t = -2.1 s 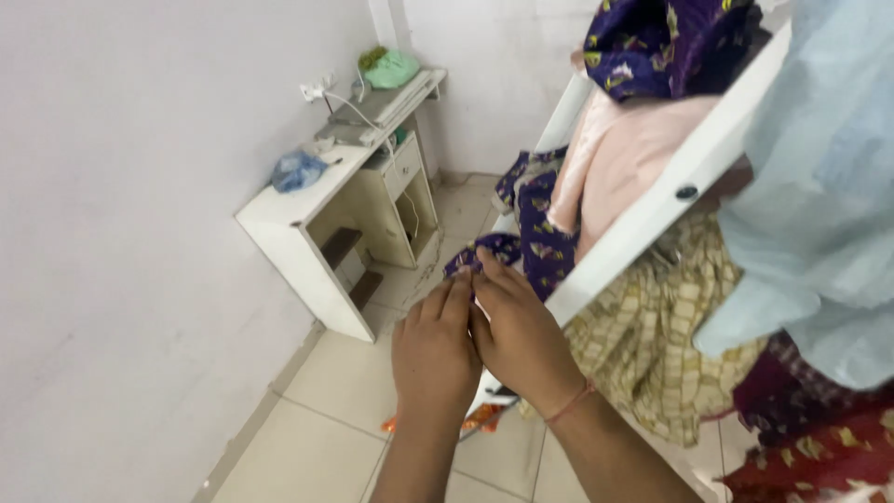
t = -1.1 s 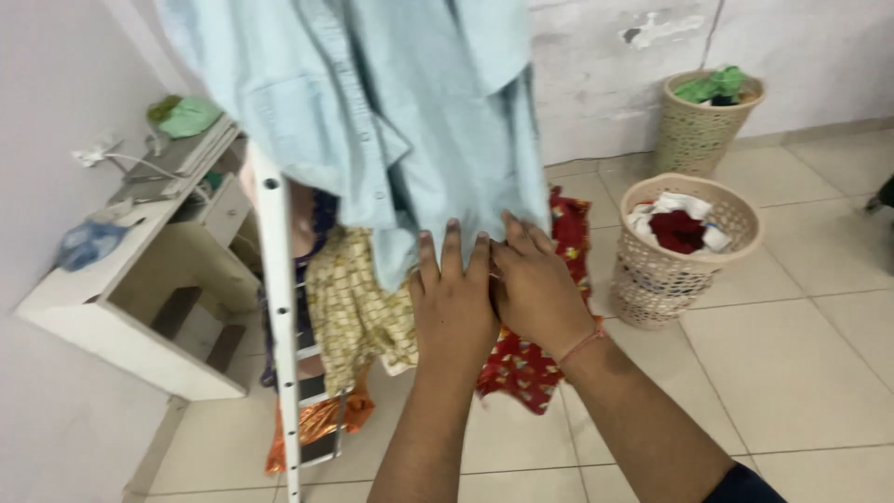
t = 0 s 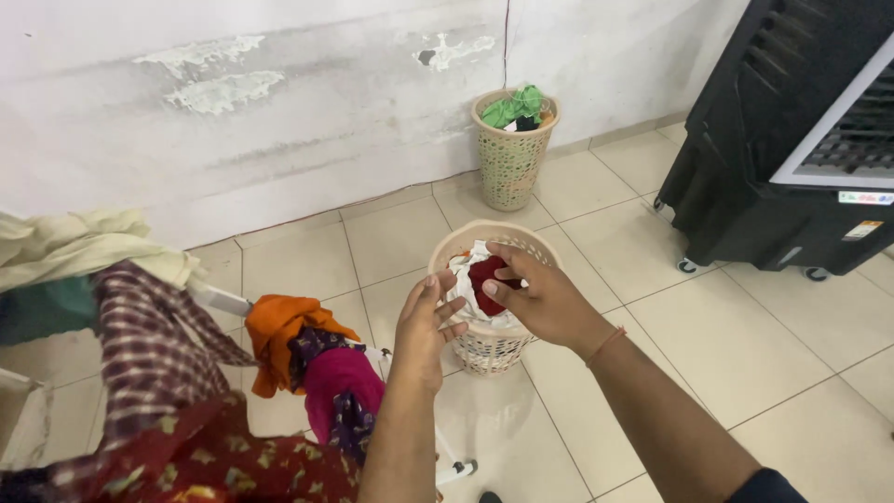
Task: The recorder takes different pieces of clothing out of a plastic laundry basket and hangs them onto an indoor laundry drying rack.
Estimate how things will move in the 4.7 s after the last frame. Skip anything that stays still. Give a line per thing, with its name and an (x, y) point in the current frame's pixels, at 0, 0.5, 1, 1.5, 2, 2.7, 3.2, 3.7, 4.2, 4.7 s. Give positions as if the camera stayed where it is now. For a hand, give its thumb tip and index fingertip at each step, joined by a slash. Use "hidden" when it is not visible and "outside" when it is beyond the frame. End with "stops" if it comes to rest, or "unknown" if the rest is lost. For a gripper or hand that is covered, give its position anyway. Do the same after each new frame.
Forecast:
red patterned cloth: (487, 284) (487, 284) (487, 284) (487, 284) (487, 284) (469, 276) (468, 214) (483, 92) (492, 99) (515, 111)
left hand: (430, 279)/(448, 273) (461, 193)/(471, 200) (463, 222)/(463, 237) (460, 260)/(462, 274) (456, 295)/(458, 310) (470, 305)/(470, 309) (462, 243)/(459, 249) (492, 183)/(461, 165) (429, 160)/(419, 160) (442, 85)/(433, 91)
right hand: (489, 288)/(488, 247) (495, 190)/(488, 185) (500, 196)/(489, 214) (501, 251)/(501, 260) (485, 272)/(489, 284) (478, 298)/(484, 301) (482, 226)/(476, 238) (481, 82)/(466, 94) (487, 83)/(482, 74) (465, 130)/(444, 112)

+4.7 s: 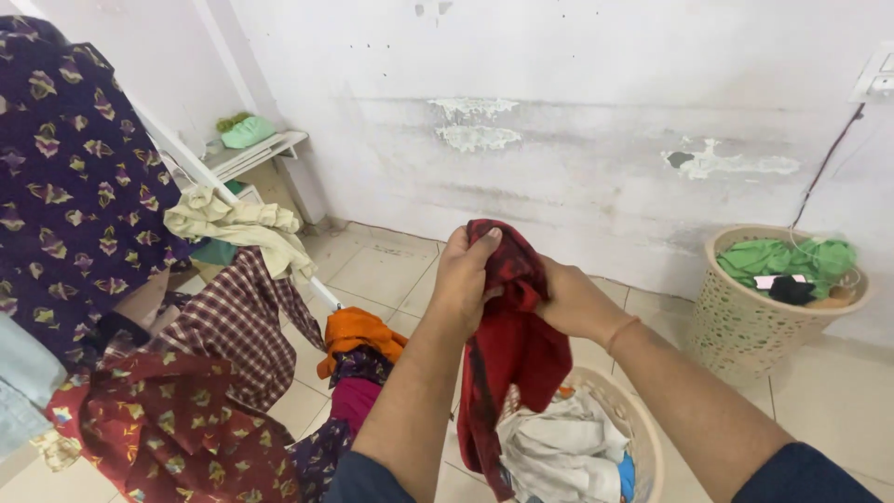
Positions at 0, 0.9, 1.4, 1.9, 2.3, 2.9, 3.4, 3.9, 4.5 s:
red patterned cloth: (508, 342) (427, 364) (224, 410) (140, 457) outside (183, 393) (391, 345) (426, 398) (409, 399)
left hand: (497, 233)/(493, 232) (287, 325)/(288, 311) outside outside outside (63, 428)/(1, 341) (321, 453)/(342, 429) (338, 443)/(331, 399) (359, 427)/(346, 416)
right hand: (526, 297)/(516, 260) (454, 221)/(462, 224) (309, 272)/(287, 258) (192, 333)/(188, 324) outside (105, 360)/(78, 335) (337, 309)/(329, 288) (446, 356)/(446, 348) (430, 389)/(441, 362)

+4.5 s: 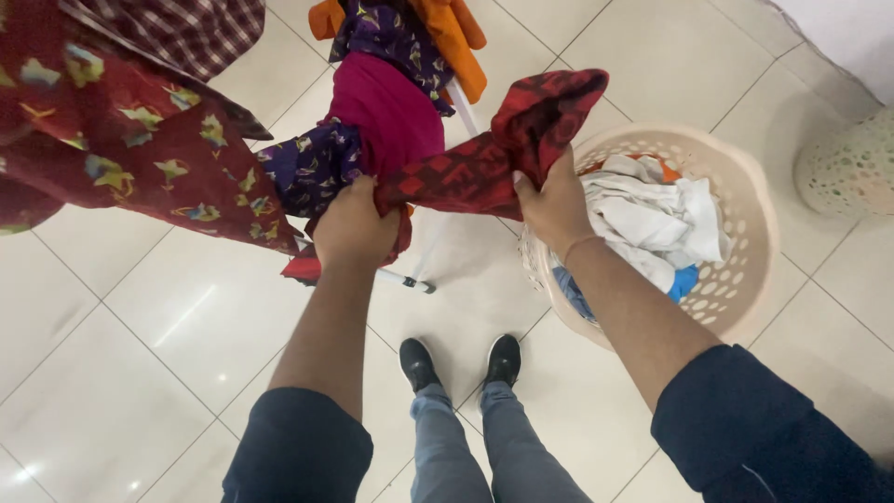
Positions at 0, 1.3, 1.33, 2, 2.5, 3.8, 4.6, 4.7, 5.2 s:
red patterned cloth: (468, 175) (445, 205) (444, 203) (453, 179) (455, 211) (460, 266) (476, 240) (458, 247) (443, 232)
left hand: (395, 212)/(373, 190) (409, 210)/(403, 191) (409, 209)/(403, 188) (395, 168)/(394, 155) (455, 229)/(465, 226) (456, 300)/(457, 297) (500, 277)/(497, 281) (488, 279)/(487, 272) (443, 274)/(437, 269)
right hand: (519, 175)/(550, 131) (490, 215)/(516, 196) (492, 215)/(515, 199) (513, 177)/(526, 171) (490, 255)/(486, 250) (474, 259)/(487, 260) (520, 208)/(535, 195) (492, 212)/(497, 203) (454, 256)/(455, 244)

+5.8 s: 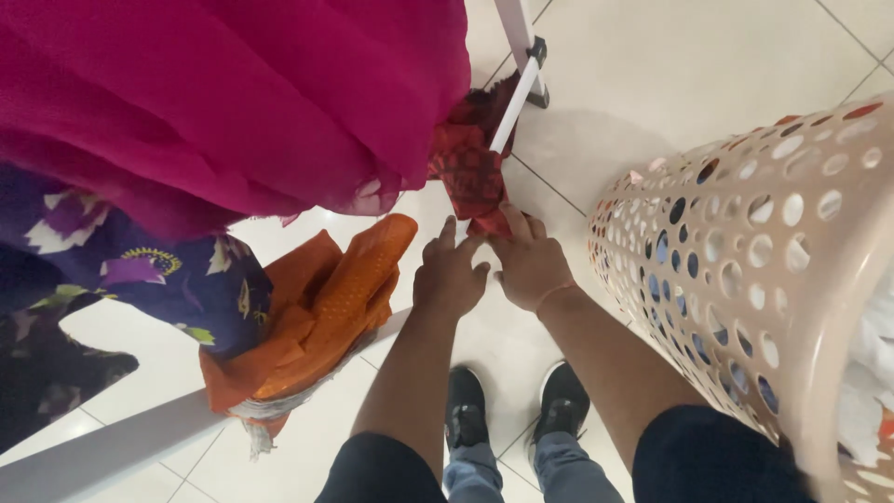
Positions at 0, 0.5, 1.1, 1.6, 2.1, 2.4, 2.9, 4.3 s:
red patterned cloth: (472, 165) (472, 187) (466, 193) (507, 166) (500, 163) (567, 233) stops
left hand: (487, 269)/(483, 236) (471, 277)/(470, 242) (469, 244)/(441, 201) (521, 273)/(520, 253) (492, 237)/(483, 232) (520, 354)/(454, 269) unknown
right hand: (497, 278)/(487, 235) (495, 290)/(487, 241) (485, 202)/(481, 201) (501, 230)/(515, 186) (501, 245)/(507, 208) (562, 363)/(558, 252) unknown

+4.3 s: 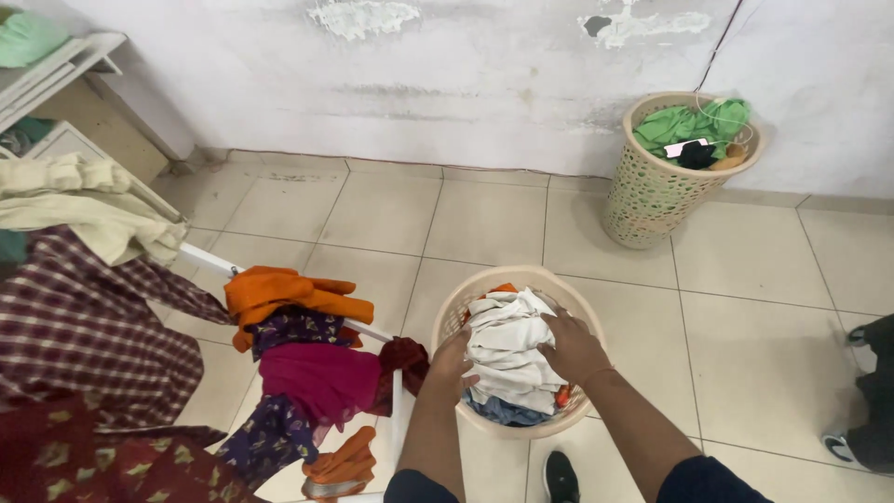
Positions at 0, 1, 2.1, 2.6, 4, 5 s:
white collared shirt: (511, 349) (511, 363) (514, 375) (512, 339) (396, 201) outside
left hand: (466, 327)/(464, 332) (503, 372)/(499, 380) (482, 364)/(478, 370) (497, 310)/(455, 295) (207, 72)/(234, 125) unknown
right hand: (540, 347)/(543, 315) (536, 360)/(530, 336) (535, 333)/(534, 329) (501, 249)/(495, 253) outside unknown

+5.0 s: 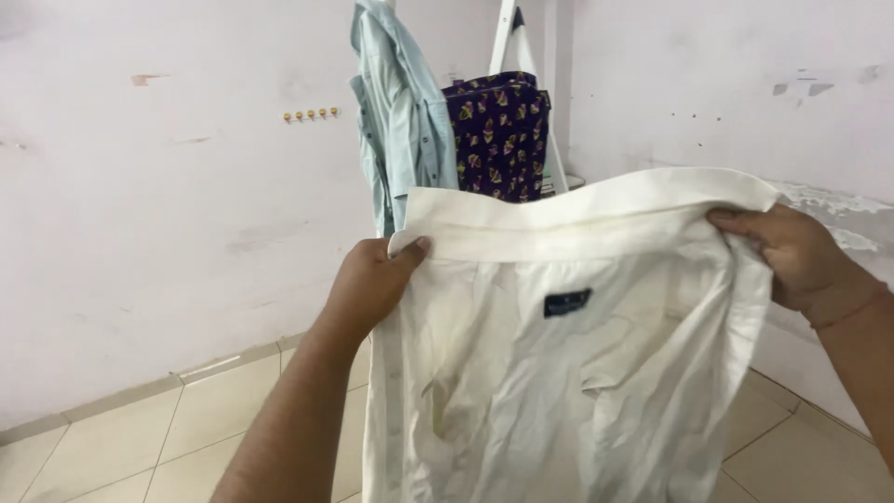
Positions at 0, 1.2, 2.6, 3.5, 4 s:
white collared shirt: (559, 342) (304, 243) (292, 182) (318, 178) (320, 173)
left hand: (426, 244)/(413, 263) (211, 190)/(228, 193) (260, 159)/(257, 156) (312, 141)/(309, 142) (331, 139)/(340, 149)
right hand: (721, 216)/(694, 212) (355, 185)/(356, 179) (315, 172)/(313, 152) (345, 152)/(344, 141) (330, 143)/(340, 139)

